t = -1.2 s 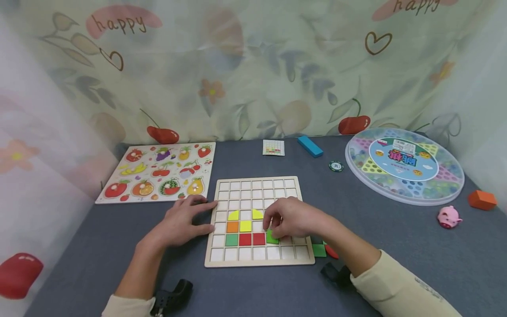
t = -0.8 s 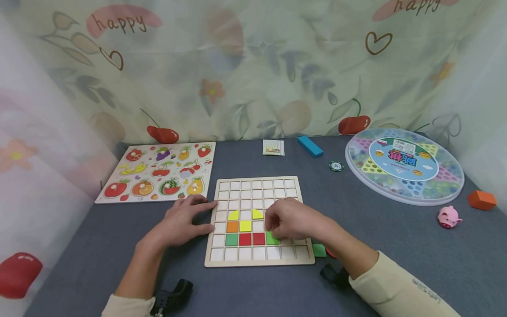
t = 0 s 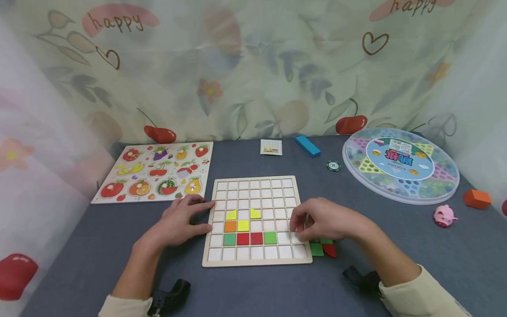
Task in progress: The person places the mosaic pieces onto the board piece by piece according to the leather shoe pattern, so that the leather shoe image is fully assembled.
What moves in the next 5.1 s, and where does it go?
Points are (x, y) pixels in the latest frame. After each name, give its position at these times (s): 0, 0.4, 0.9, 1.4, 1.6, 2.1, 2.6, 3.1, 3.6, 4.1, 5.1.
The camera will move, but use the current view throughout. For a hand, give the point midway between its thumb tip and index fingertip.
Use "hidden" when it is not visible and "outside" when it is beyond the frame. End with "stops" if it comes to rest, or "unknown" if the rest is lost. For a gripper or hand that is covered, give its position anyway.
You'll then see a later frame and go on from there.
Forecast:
green square tile: (317, 249) (317, 249) (316, 246) (305, 229) (292, 232) (284, 238) stops
green square tile: (326, 240) (326, 240) (326, 240) (326, 240) (326, 240) (326, 240) (326, 240) (326, 240) (324, 235) (307, 220) (256, 225)
right hand: (295, 233) (315, 244) (313, 244) (303, 225) (290, 225) (281, 232) (283, 230) (307, 229) (319, 233) (303, 216) (254, 221)

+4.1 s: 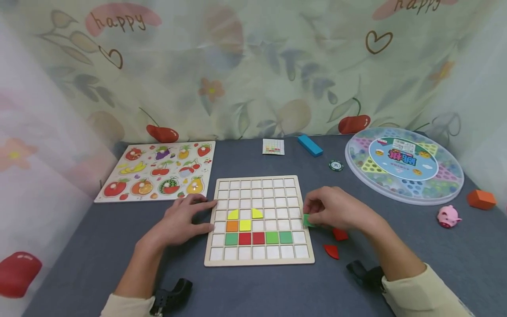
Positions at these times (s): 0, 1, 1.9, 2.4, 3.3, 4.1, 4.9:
green square tile: (309, 220) (258, 225) stops
red square tile: (341, 234) (341, 234) (341, 234) (341, 234) (316, 218) (272, 223) (271, 225)
right hand: (305, 215) (256, 221) (287, 217) (322, 226) (313, 215) (272, 217) (273, 218)

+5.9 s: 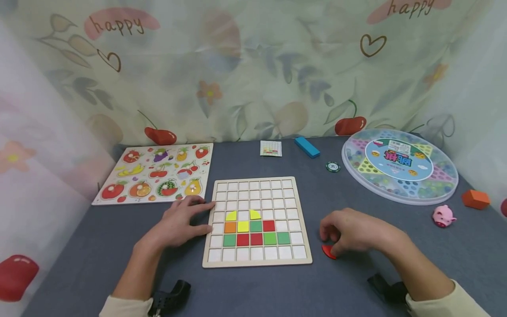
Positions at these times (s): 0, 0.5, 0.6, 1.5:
red quarter-circle tile: (328, 252) (323, 246) (318, 238) (283, 224)
right hand: (326, 245) (320, 245) (313, 238) (281, 220)

